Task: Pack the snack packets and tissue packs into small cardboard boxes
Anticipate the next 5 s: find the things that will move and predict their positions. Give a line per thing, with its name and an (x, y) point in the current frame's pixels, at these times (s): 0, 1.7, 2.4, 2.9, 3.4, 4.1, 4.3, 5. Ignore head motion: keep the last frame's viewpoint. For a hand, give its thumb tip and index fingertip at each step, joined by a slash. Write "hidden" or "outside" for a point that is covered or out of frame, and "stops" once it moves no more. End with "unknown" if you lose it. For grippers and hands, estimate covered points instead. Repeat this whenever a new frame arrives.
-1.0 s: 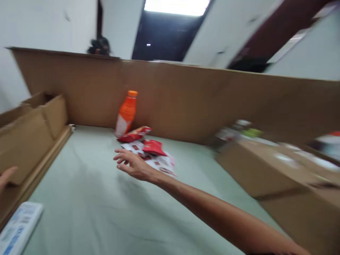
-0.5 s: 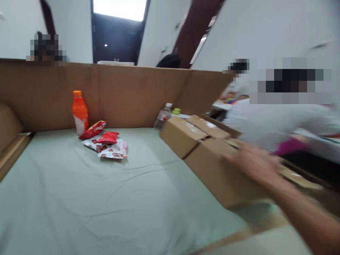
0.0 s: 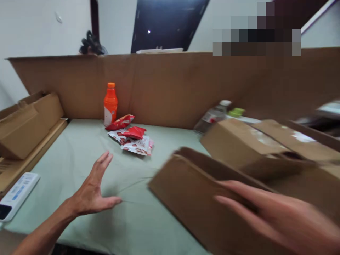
small cardboard box: (212, 202) (137, 199) (75, 134) (73, 124) (71, 115) stops
small cardboard box: (244, 149) (244, 149) (244, 149) (244, 149) (238, 143) (180, 204) (169, 227) (167, 211)
bunch of orange and white snack packets: hidden (142, 117) (125, 131) stops
purple tissue pack: hidden hidden hidden hidden hidden (206, 199) (192, 222) (188, 216)
purple tissue pack: hidden hidden hidden hidden hidden (172, 184) (156, 212) (153, 210)
left hand: (117, 198)/(111, 155) (101, 221)/(90, 175) (73, 148)/(44, 134) unknown
right hand: (197, 200)/(185, 194) (143, 120)/(144, 120) (151, 152)/(151, 152) (152, 152)/(151, 151) (246, 124)/(257, 128) (231, 222)/(227, 233) outside (208, 241)/(171, 199)

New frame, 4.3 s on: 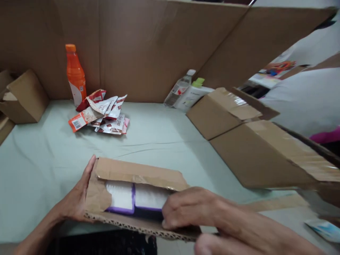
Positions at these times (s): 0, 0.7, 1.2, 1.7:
small cardboard box: (138, 197) (136, 185) (128, 192) (120, 175)
purple tissue pack: (151, 198) (151, 188) (158, 177) (133, 110)
purple tissue pack: (120, 197) (122, 190) (114, 180) (107, 188)
left hand: (104, 223)/(92, 157) (103, 220)/(93, 159) (96, 214)/(85, 157) (86, 215)/(73, 166)
right hand: (187, 237)/(164, 234) (164, 206)/(137, 176) (175, 184)/(152, 155) (132, 104)/(135, 97)

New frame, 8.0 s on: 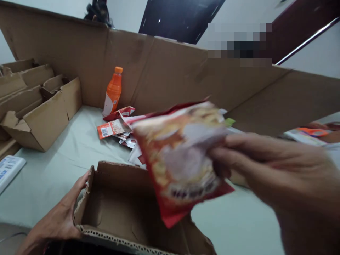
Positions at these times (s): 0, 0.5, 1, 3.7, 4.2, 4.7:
small cardboard box: (133, 209) (135, 200) (82, 107) (83, 101) stops
small cardboard box: (266, 161) (266, 161) (266, 161) outside (231, 246) (147, 213)
clear and red rice cracker bag: hidden hidden hidden outside outside (291, 186)
left hand: (92, 235)/(90, 171) (90, 231)/(84, 170) (79, 126)/(53, 109) (170, 252)/(167, 177) outside/(164, 188) (101, 220)/(96, 170)

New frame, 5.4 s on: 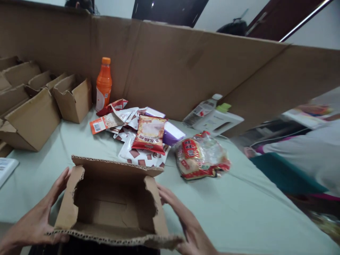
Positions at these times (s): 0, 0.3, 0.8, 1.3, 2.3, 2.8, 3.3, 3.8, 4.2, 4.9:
small cardboard box: (112, 202) (120, 191) (117, 173) (108, 180) (110, 182) (110, 189) (110, 187) (114, 192) (105, 197) (108, 188)
red and yellow snack bag: (150, 134) (150, 134) (150, 134) (150, 134) (150, 134) (150, 134) (148, 134) (127, 151) (97, 177) (105, 190)
left hand: (65, 241)/(66, 171) (76, 196)/(71, 153) (75, 201)/(74, 156) (47, 205)/(60, 159) (54, 192)/(68, 182) (65, 197)/(74, 174) (63, 183)/(69, 168) (65, 183)/(68, 168) (62, 186)/(61, 168) (102, 241)/(106, 190)
right hand: (176, 240)/(158, 192) (180, 222)/(163, 175) (155, 194)/(143, 177) (162, 184)/(153, 173) (162, 199)/(155, 187) (165, 190)/(158, 182) (153, 141)/(157, 136) unknown

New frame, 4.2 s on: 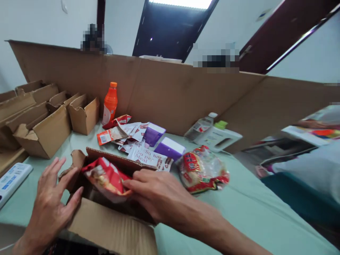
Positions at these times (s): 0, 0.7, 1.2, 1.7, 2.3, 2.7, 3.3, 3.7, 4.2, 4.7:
small cardboard box: (114, 198) (116, 193) (117, 191) (122, 197) (119, 191) (120, 190) (120, 197) (118, 198) (112, 195) (118, 183)
white snack pouch with brown squares: (149, 157) (149, 157) (145, 158) (188, 139) (112, 184) (115, 186) (114, 189) (112, 187) (110, 184) (110, 184)
white snack pouch with brown squares: hidden hidden hidden hidden (147, 153) (151, 160) (178, 162) (98, 180) (121, 182) (121, 182)
red and yellow snack bag: (108, 178) (114, 193) (112, 193) (114, 196) (117, 197) (118, 199) (118, 200) (87, 182) (103, 196) (103, 196)
left hand: (77, 186)/(79, 170) (111, 241)/(114, 194) (98, 245)/(116, 196) (107, 254)/(118, 205) (102, 247)/(117, 186) (105, 247)/(118, 198) (112, 252)/(119, 204) (110, 252)/(117, 202) (66, 224)/(69, 184) (82, 186)/(79, 163)
right hand: (135, 190)/(129, 194) (148, 163)/(140, 164) (151, 163)/(151, 162) (167, 174)/(157, 170) (144, 164)/(133, 165) (149, 162)/(147, 154) (165, 178)/(156, 180) (111, 194)/(105, 183) (160, 187)/(153, 179) (154, 174)/(149, 157)

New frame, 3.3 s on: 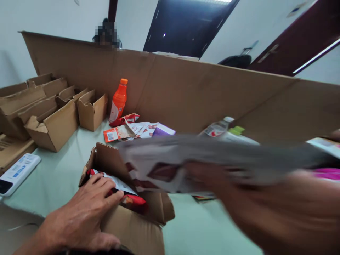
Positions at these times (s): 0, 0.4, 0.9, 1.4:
small cardboard box: (127, 195) (126, 196) (121, 192) (128, 181)
white snack pouch with brown squares: (197, 164) (105, 176) (127, 179) (127, 179)
red and yellow snack bag: (125, 197) (94, 176) (112, 192) (112, 192)
left hand: (118, 247)/(126, 201) (116, 247)/(124, 199) (74, 216)/(79, 177) (90, 180)/(88, 157)
right hand: (180, 180)/(170, 182) (117, 190)/(111, 179) (171, 188)/(164, 180) (165, 175)/(161, 156)

